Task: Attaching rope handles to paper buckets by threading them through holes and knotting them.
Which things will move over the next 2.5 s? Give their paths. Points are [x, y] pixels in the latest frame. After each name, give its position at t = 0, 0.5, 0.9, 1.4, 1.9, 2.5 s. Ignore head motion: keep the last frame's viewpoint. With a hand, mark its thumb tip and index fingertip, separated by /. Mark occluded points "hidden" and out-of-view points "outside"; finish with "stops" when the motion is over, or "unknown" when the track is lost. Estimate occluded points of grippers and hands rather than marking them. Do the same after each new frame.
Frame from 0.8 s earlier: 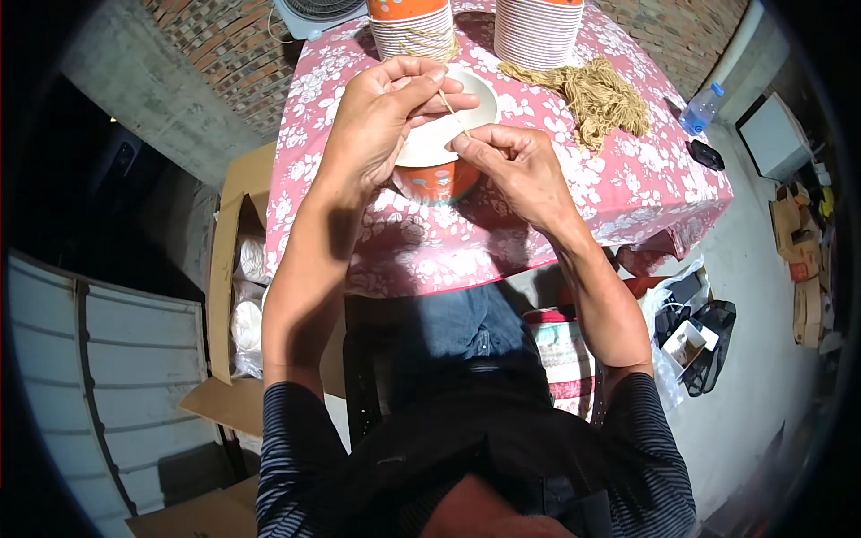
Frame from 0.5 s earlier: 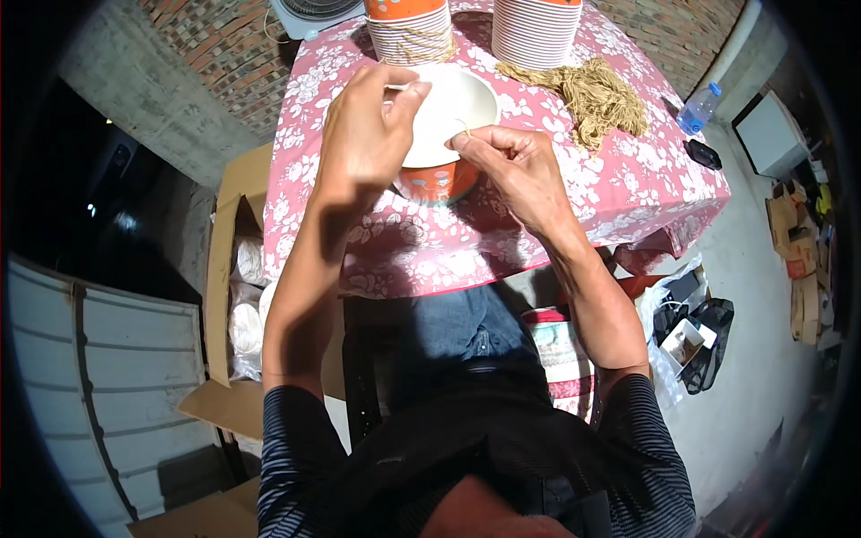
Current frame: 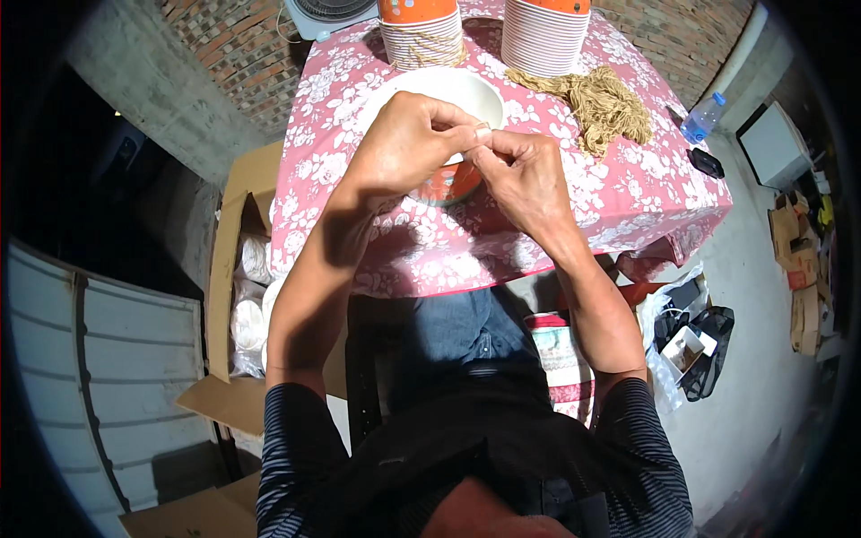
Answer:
orange paper bucket with white interior: [439, 137] [442, 139] [438, 137] [435, 143] [455, 144] [472, 145]
short tan rope handle: [468, 127] [466, 127] [458, 121] [453, 122] [514, 131] [535, 137]
left hand: [478, 131]/[472, 134] [466, 101]/[466, 105] [442, 72]/[446, 78] [463, 81]/[473, 89] [502, 126]/[502, 116] [508, 132]/[500, 121]
right hand: [473, 143]/[470, 149] [468, 151]/[464, 153] [468, 155]/[462, 155] [464, 156]/[459, 157] [551, 136]/[532, 132] [580, 128]/[556, 146]

